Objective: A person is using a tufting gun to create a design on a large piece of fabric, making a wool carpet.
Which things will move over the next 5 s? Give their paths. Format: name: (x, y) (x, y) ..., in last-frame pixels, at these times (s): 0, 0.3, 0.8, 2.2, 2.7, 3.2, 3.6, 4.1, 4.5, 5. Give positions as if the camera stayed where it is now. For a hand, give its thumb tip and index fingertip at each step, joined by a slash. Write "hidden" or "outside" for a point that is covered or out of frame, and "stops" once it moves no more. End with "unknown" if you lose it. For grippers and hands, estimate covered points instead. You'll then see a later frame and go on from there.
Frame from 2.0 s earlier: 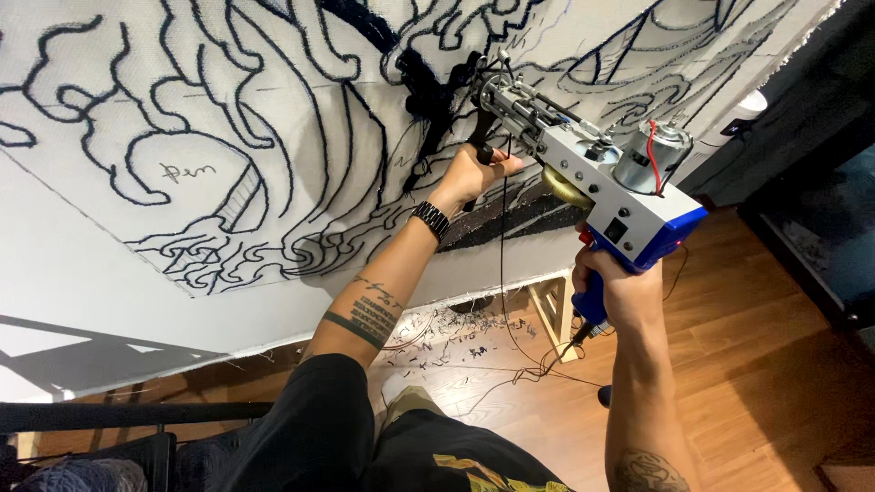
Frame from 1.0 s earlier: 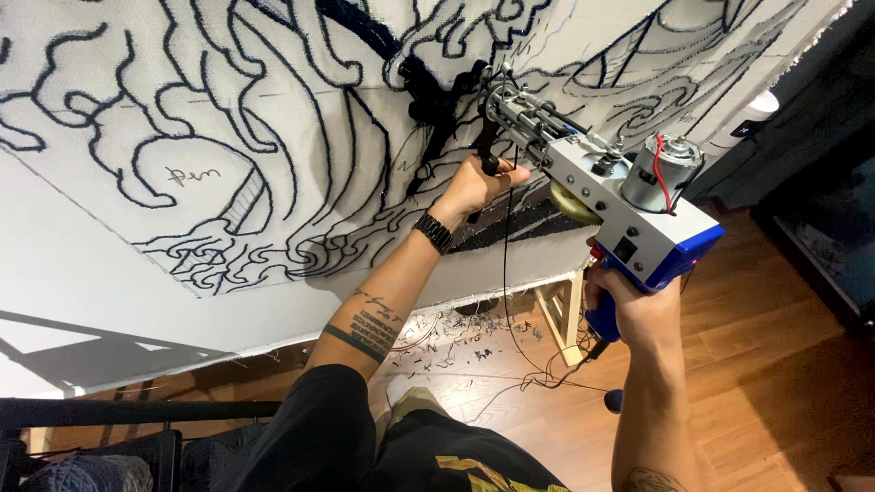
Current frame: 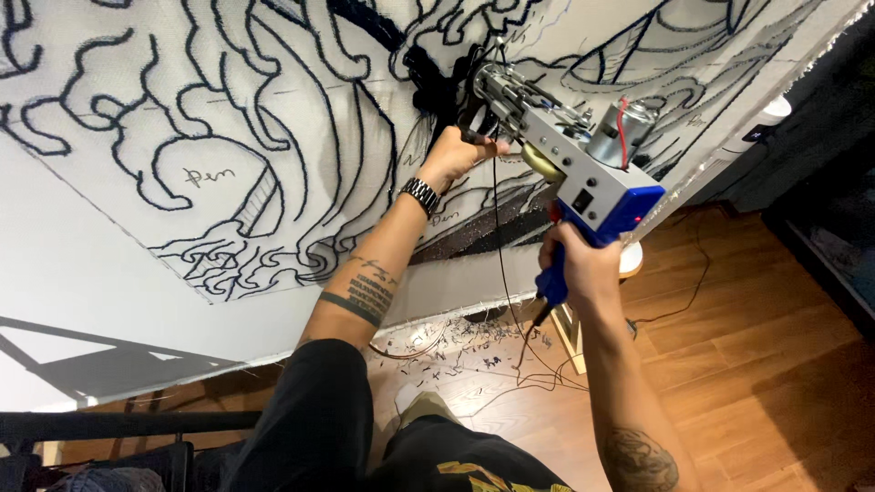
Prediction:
blue and silver tufting gun: (574, 165) (569, 158) (577, 154) (631, 217) (630, 230) (625, 213) (619, 200) (616, 198) (612, 191) (591, 168)
left hand: (509, 149)/(496, 148) (509, 139)/(496, 138) (518, 129)/(504, 129) (543, 173)/(540, 174) (541, 196)/(536, 193) (544, 180)/(538, 175) (541, 174)/(537, 170) (540, 175)/(535, 169) (541, 173)/(535, 168) (534, 152)/(527, 153)
right hand: (550, 229)/(553, 230) (543, 219)/(542, 210) (549, 218)/(549, 214) (600, 291)/(595, 264) (604, 307)/(596, 279) (599, 288)/(593, 264) (594, 277)/(587, 251) (590, 277)/(586, 251) (586, 271)/(587, 242) (566, 243)/(569, 221)

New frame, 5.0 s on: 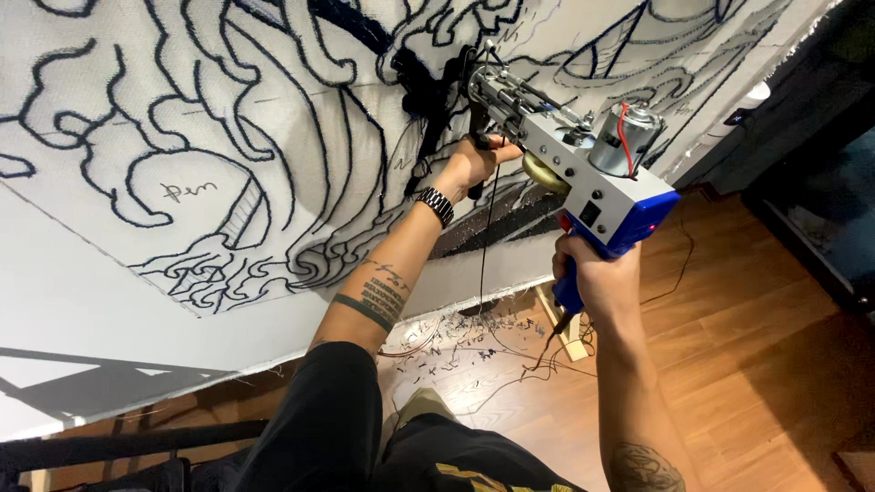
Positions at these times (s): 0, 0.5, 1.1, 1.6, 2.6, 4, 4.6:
blue and silver tufting gun: (584, 167) (595, 161) (613, 154) (613, 171) (639, 223) (641, 244) (634, 239)
left hand: (524, 149)/(517, 151) (523, 137)/(518, 137) (537, 124)/(526, 121) (525, 139)/(515, 132) (535, 178)/(534, 172) (510, 232)/(506, 230) (505, 222)/(496, 221)
right hand: (564, 247)/(566, 225) (568, 235)/(572, 223) (583, 226)/(592, 213) (583, 245)/(590, 230) (617, 303)/(614, 279) (625, 323)/(614, 293) (618, 313)/(610, 287)

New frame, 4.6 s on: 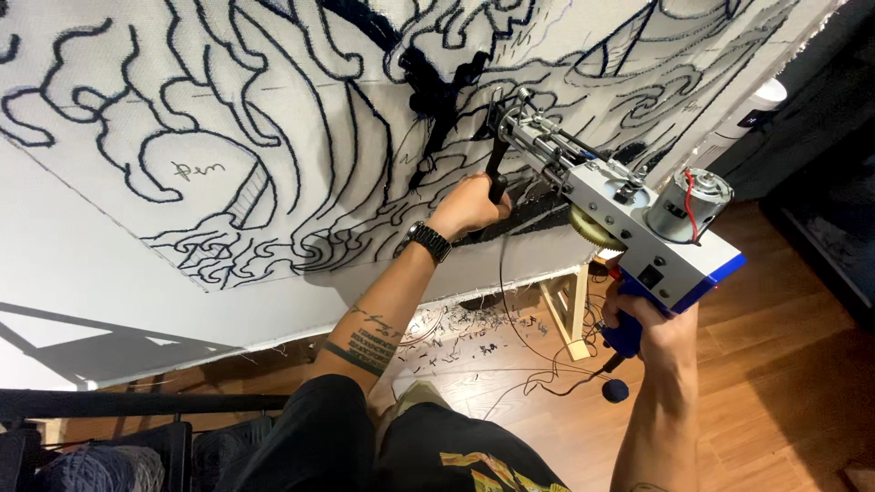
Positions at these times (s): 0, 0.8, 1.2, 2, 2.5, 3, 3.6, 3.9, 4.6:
blue and silver tufting gun: (636, 225) (630, 197) (624, 184) (596, 140) (593, 143) (608, 131) (632, 180) (641, 231) (629, 204)
left hand: (509, 206)/(501, 205) (532, 175)/(522, 155) (531, 170)/(520, 150) (515, 134)/(504, 123) (518, 125)/(509, 120) (527, 113)/(518, 107) (535, 142)/(529, 139) (544, 173)/(540, 168) (543, 163)/(533, 156)
right hand: (614, 297)/(607, 271) (608, 270)/(603, 249) (600, 263)/(597, 239) (568, 206)/(566, 196) (563, 214)/(563, 202) (575, 204)/(578, 194) (601, 248)/(604, 238) (612, 298)/(608, 288) (605, 275)/(600, 252)

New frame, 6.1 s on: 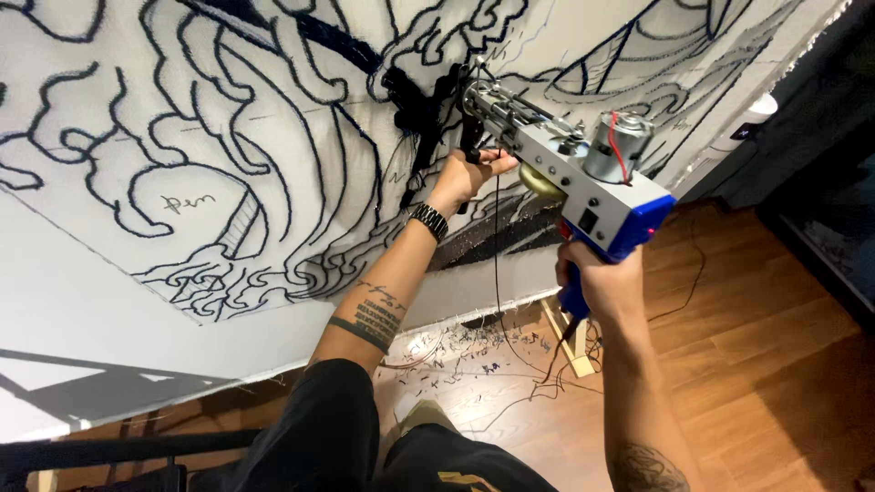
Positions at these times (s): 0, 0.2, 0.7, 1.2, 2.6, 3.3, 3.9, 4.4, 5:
blue and silver tufting gun: (581, 175) (571, 162) (589, 164) (607, 189) (625, 206) (615, 192) (583, 165) (597, 160) (620, 200)
left hand: (516, 162)/(506, 161) (511, 150)/(501, 147) (524, 141)/(515, 133) (517, 161)/(507, 147) (532, 180)/(530, 193) (532, 174)/(527, 185) (510, 145)/(503, 149) (509, 136)/(510, 137) (528, 166)/(525, 165)
right hand: (567, 251)/(564, 241) (556, 235)/(551, 229) (571, 233)/(565, 218) (583, 260)/(586, 243) (606, 288)/(595, 255) (596, 271)/(592, 241) (566, 243)/(564, 227) (575, 235)/(569, 224) (595, 272)/(597, 255)

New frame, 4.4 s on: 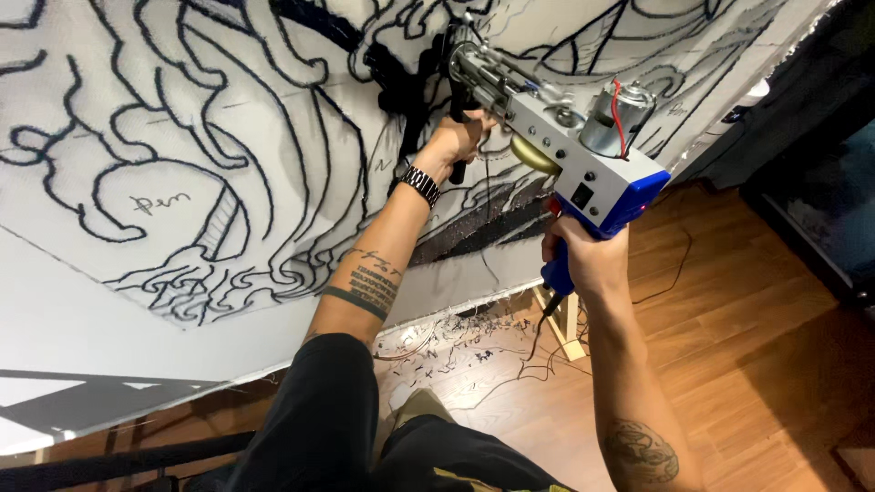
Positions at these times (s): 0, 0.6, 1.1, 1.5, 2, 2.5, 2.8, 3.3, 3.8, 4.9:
blue and silver tufting gun: (576, 149) (600, 190) (611, 232) (615, 204) (604, 197) (570, 153) (571, 155) (579, 148) (598, 183) (607, 194)
left hand: (489, 125)/(490, 127) (507, 157)/(505, 156) (523, 197)/(512, 205) (523, 179)/(519, 179) (518, 176)/(515, 174) (501, 146)/(494, 146) (500, 136)/(491, 136) (503, 125)/(500, 131) (511, 154)/(502, 164) (524, 177)/(517, 177)
right hand: (554, 228)/(548, 217) (575, 264)/(577, 248) (589, 311)/(583, 292) (592, 290)/(581, 258) (583, 280)/(573, 247) (554, 235)/(552, 226) (553, 235)/(552, 222) (557, 232)/(558, 217) (577, 262)/(581, 244) (591, 279)/(581, 246)

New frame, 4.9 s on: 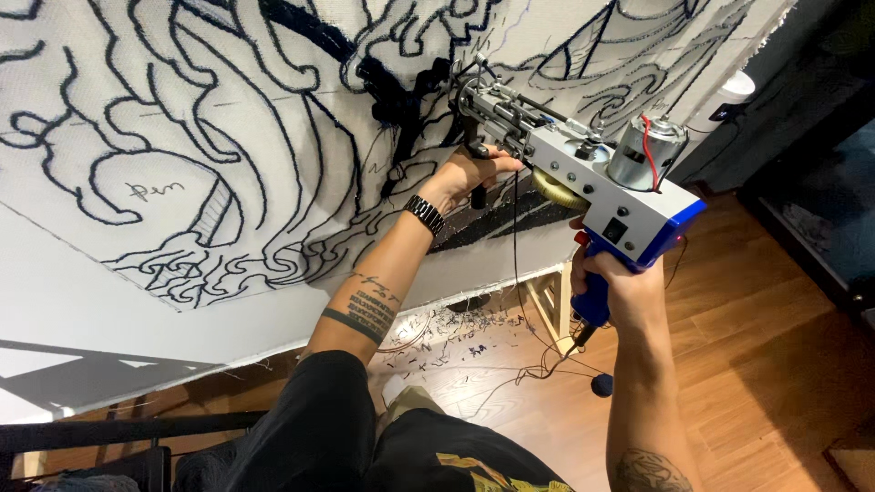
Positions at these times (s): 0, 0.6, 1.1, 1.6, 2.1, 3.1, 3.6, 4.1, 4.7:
blue and silver tufting gun: (602, 183) (586, 168) (576, 148) (588, 143) (597, 133) (622, 168) (631, 211) (647, 281) (598, 331)
left hand: (521, 166)/(515, 166) (515, 152)/(504, 155) (490, 127)/(488, 123) (508, 122)/(506, 123) (508, 113)/(504, 108) (507, 121)/(506, 122) (525, 168)/(523, 162) (531, 231)/(518, 255) (472, 287)/(444, 298)
right hand: (582, 264)/(573, 232) (567, 248)/(568, 222) (545, 225)/(544, 204) (553, 222)/(557, 203) (563, 215)/(566, 203) (592, 249)/(590, 219) (612, 293)/(605, 262) (636, 358)/(624, 329) (596, 390)/(583, 363)

